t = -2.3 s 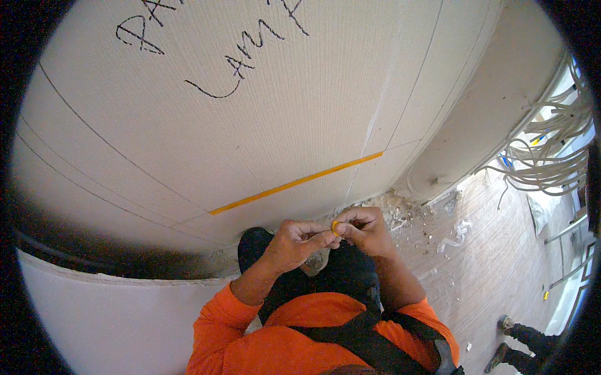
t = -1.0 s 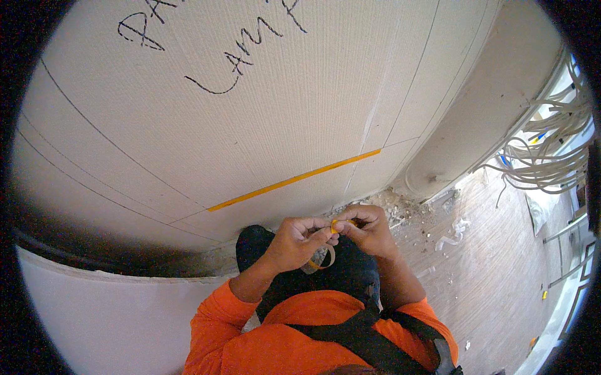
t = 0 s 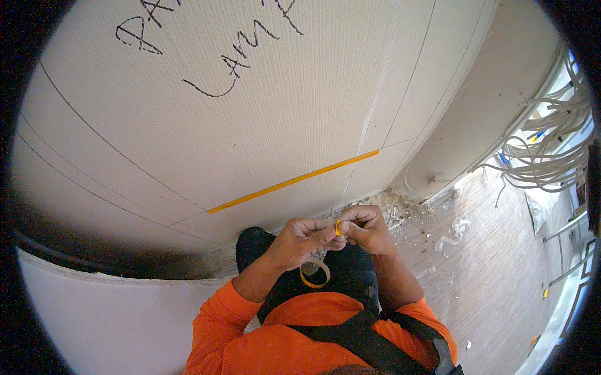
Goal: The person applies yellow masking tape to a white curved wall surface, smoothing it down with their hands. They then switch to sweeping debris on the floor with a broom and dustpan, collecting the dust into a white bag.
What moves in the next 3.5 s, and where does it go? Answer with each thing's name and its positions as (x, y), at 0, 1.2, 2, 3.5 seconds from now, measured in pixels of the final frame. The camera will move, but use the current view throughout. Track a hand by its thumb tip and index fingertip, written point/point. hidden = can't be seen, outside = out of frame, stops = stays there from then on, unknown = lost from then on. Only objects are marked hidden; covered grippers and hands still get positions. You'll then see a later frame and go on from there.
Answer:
yellow tape strip: (337, 231) (333, 226) (324, 225) (434, 108)
left hand: (332, 233)/(339, 233) (330, 227)/(333, 228) (319, 212)/(319, 218) (440, 33)/(430, 25)
right hand: (340, 224)/(340, 228) (336, 221)/(335, 221) (373, 222)/(375, 223) (426, 124)/(415, 129)

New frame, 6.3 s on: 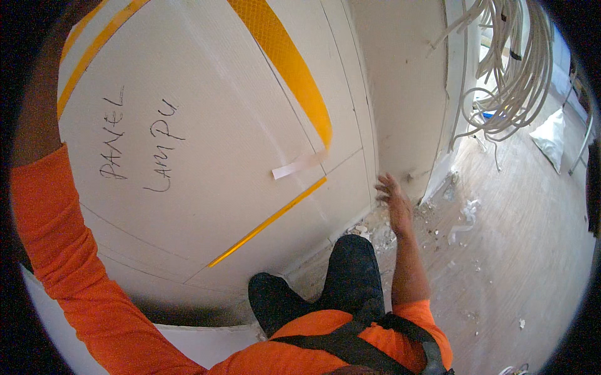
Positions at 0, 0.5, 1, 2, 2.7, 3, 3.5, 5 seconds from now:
yellow tape strip: hidden hidden (271, 99) (270, 56) (268, 60) (272, 65) (271, 75) (268, 67)
right hand: (394, 188)/(382, 180) (330, 205)/(297, 217) (363, 242)/(350, 233) (334, 171)/(332, 168) (330, 168)/(327, 164) (329, 167)/(327, 164) (325, 174)/(324, 171) (328, 176)/(325, 176)

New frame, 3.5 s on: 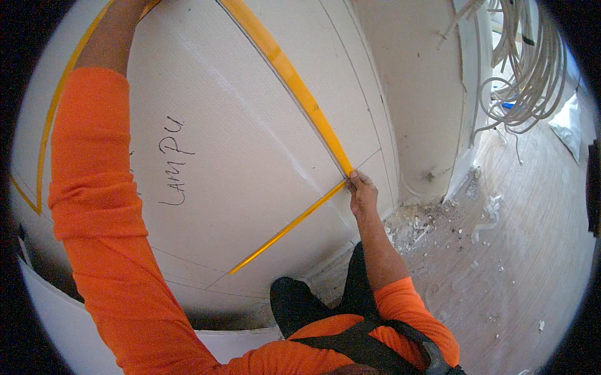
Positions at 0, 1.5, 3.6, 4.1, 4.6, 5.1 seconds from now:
yellow tape strip: (289, 75) (292, 68) (303, 89) (294, 71) (290, 62) (274, 58)
right hand: (353, 173)/(352, 171) (356, 176)/(353, 175) (350, 175)/(349, 174) (350, 175)/(352, 175) (349, 177)/(350, 164) (349, 191)/(358, 172)

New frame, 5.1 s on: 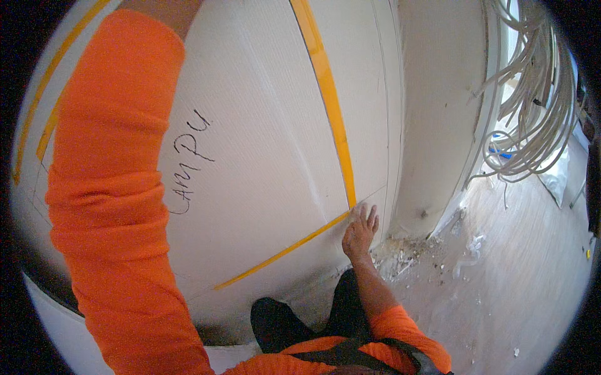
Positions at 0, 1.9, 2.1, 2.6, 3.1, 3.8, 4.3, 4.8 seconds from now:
yellow tape strip: (326, 80) (332, 101) stops
left hand: outside outside (323, 16)/outside (304, 31)/outside (310, 99)/(333, 63) (297, 30)/outside (301, 29)/outside (318, 89)/(323, 41)
right hand: (348, 223)/(360, 205) (335, 225)/(355, 202) (327, 188)/(352, 160) (312, 176)/(349, 154) (311, 187)/(346, 164) (323, 224)/(349, 204) (295, 131)/(337, 93) (331, 212)/(360, 195)

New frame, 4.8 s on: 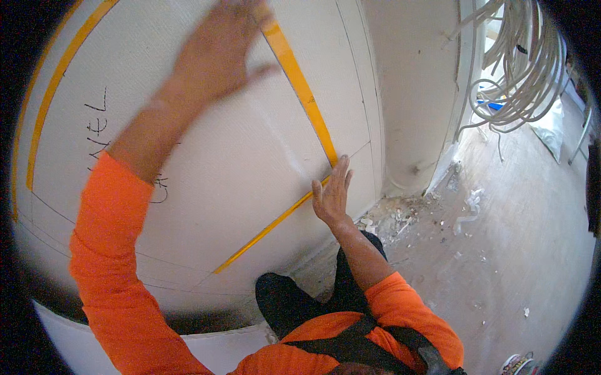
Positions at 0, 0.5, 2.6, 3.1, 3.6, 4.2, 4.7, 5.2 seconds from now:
yellow tape strip: hidden hidden hidden hidden hidden hidden (239, 285) (205, 283)
left hand: (265, 54)/(263, 6) (268, 88)/(265, 23) unknown
right hand: (309, 179)/(337, 156) (259, 143)/(302, 101) (291, 188)/(321, 170) (431, 234)/(440, 228) unknown

